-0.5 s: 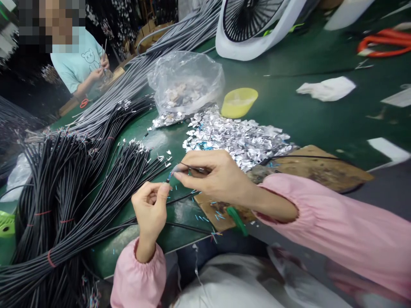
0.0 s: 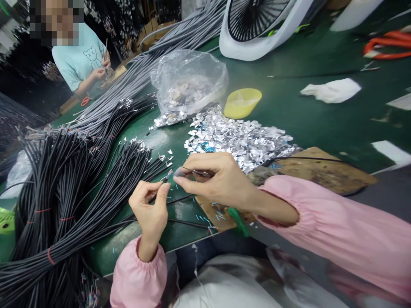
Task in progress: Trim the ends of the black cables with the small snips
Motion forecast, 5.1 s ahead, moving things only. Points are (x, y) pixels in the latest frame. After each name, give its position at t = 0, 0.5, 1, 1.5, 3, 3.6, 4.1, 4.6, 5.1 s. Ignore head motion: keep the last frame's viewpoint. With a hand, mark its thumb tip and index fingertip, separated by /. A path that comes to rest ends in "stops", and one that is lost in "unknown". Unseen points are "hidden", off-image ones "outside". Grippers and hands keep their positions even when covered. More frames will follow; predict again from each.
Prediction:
small dark snips: (199, 174) (195, 171) (196, 180) (192, 164) (196, 177) (195, 165) (182, 165) (214, 143) (187, 174)
left hand: (166, 182)/(166, 189) (166, 183)/(168, 189) (173, 185)/(176, 187) (168, 186)/(168, 193) (155, 185)/(165, 195) (170, 186)/(171, 184) (165, 184)/(167, 187) (162, 185)/(170, 195) (167, 183)/(174, 200)
right hand: (177, 175)/(180, 183) (178, 176)/(184, 187) (182, 179)/(180, 185) (165, 185)/(175, 184) (173, 177)/(167, 182) (168, 174)/(181, 175) (167, 177)/(177, 178) (185, 145)/(193, 152) (172, 177)/(179, 182)

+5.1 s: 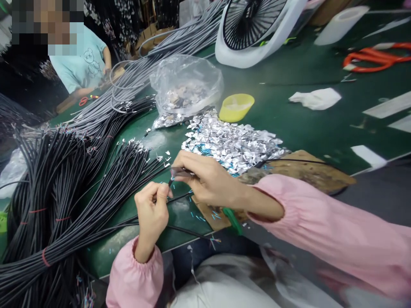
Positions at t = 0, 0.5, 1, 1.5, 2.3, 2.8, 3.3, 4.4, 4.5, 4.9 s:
small dark snips: (184, 174) (188, 171) (185, 169) (190, 159) (193, 170) (194, 161) (194, 165) (182, 174) (194, 169) (192, 177)
left hand: (165, 183)/(172, 200) (167, 184)/(173, 195) (169, 182)/(171, 190) (166, 185)/(166, 190) (160, 183)/(166, 193) (164, 184)/(169, 190) (163, 186)/(168, 192) (155, 182)/(164, 200) (156, 182)/(164, 199) (161, 183)/(168, 195)
right hand: (171, 177)/(177, 181) (171, 169)/(180, 179) (176, 167)/(178, 174) (166, 173)/(176, 175) (172, 170)/(175, 176) (179, 177)/(184, 189) (178, 178)/(182, 186) (173, 183)/(182, 189) (174, 176)/(177, 183) (172, 176)/(171, 182)

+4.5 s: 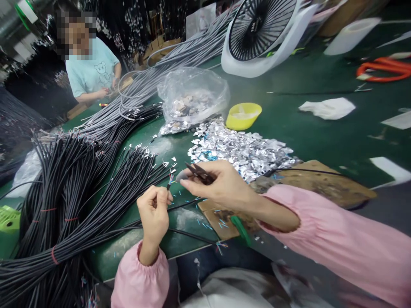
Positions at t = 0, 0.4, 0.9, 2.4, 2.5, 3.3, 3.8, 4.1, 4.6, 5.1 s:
small dark snips: (201, 175) (198, 183) (200, 183) (190, 188) (189, 190) (204, 169) (205, 169) (196, 178) (196, 184) (200, 176)
black cable: (160, 199) (160, 201) (160, 201) (161, 201) (159, 198) (177, 202) hidden hidden hidden hidden
black cable: hidden hidden hidden hidden hidden (161, 180) (165, 189) (158, 190) (160, 193) (159, 197)
left hand: (162, 186)/(171, 203) (168, 187)/(174, 200) (167, 188)/(175, 200) (168, 186)/(174, 199) (165, 184)/(172, 197) (167, 179)/(170, 177) (173, 183)/(177, 177) (161, 180)/(169, 192) (164, 182)/(169, 196) (170, 188)/(173, 187)
right hand: (180, 181)/(183, 188) (179, 181)/(178, 187) (182, 181)/(180, 186) (179, 184)/(174, 192) (179, 183)/(178, 193) (184, 165)/(195, 183) (185, 168)/(178, 166) (178, 177)/(170, 173) (176, 181)/(170, 181) (177, 178)/(176, 180)

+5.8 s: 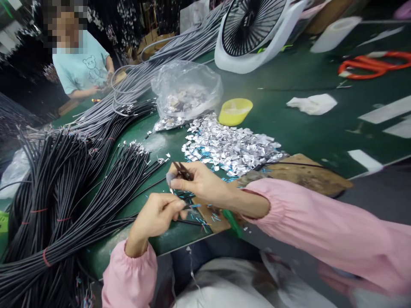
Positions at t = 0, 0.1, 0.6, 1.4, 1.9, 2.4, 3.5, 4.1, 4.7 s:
small dark snips: (184, 173) (196, 158) (192, 176) (191, 173) (185, 187) (191, 179) (192, 178) (190, 173) (182, 167)
black cable: (167, 205) (166, 198) (155, 191) (157, 196) (152, 197) (150, 199) (151, 196) stops
left hand: (188, 196)/(178, 218) (182, 189)/(184, 204) (171, 183)/(169, 188) (162, 186)/(167, 189) (160, 186)/(163, 189) (157, 187)/(160, 191) (158, 185)/(158, 185) (163, 184)/(167, 193) (160, 182)/(166, 190)
right hand: (167, 179)/(173, 183) (174, 166)/(178, 170) (174, 176)/(171, 180) (174, 177)/(182, 189) (173, 186)/(173, 192) (170, 179)/(161, 182) (172, 175)/(163, 177) (170, 175)/(171, 175) (167, 176)/(173, 179)

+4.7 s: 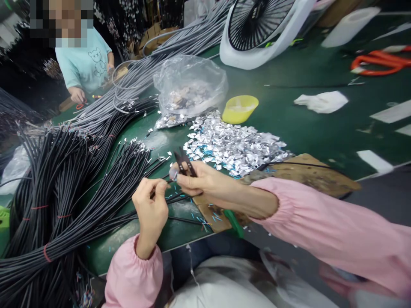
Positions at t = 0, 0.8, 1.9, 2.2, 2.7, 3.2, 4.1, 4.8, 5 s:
small dark snips: (185, 165) (208, 151) (202, 172) (194, 184) (193, 176) (190, 183) (192, 174) (193, 181) (193, 181)
black cable: (155, 192) (156, 193) (157, 196) (162, 199) (155, 196) (157, 197) (150, 192) (151, 195) (152, 196)
left hand: (162, 180)/(168, 188) (165, 179)/(170, 197) (167, 183)/(170, 183) (174, 186)/(176, 190) (163, 184)/(169, 193) (166, 183)/(173, 196) (159, 183)/(157, 177) (163, 185)/(164, 182) (163, 185)/(164, 180)
right hand: (169, 174)/(175, 178) (180, 158)/(184, 160) (183, 170)/(180, 178) (179, 179)/(180, 183) (171, 180)/(171, 185) (177, 180)/(173, 185) (172, 174)/(163, 172) (170, 179)/(164, 190) (170, 180)/(163, 187)

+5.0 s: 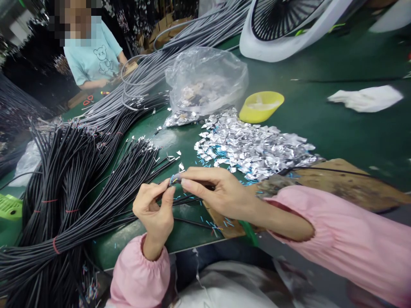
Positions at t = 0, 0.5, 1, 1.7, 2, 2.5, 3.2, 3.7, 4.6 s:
small dark snips: (204, 184) (204, 183) (204, 183) (197, 168) (207, 165) (196, 172) (200, 167) (201, 176) (204, 162)
black cable: (159, 198) (162, 197) (159, 194) (163, 194) (163, 194) (166, 196) (166, 191) (166, 192) (169, 195)
left hand: (171, 187)/(172, 182) (172, 185)/(168, 179) (164, 179)/(171, 193) (174, 184)/(176, 186) (176, 185)/(176, 188) (182, 182)/(179, 199) (173, 179)/(174, 200) (173, 179)/(174, 197) (178, 182)/(181, 198)
right hand: (179, 182)/(171, 188) (181, 177)/(171, 183) (182, 178)/(173, 183) (182, 179)/(184, 181) (179, 180)/(188, 177) (179, 175)/(188, 178) (176, 171)/(185, 173) (191, 176)/(181, 180) (174, 176)/(185, 178)

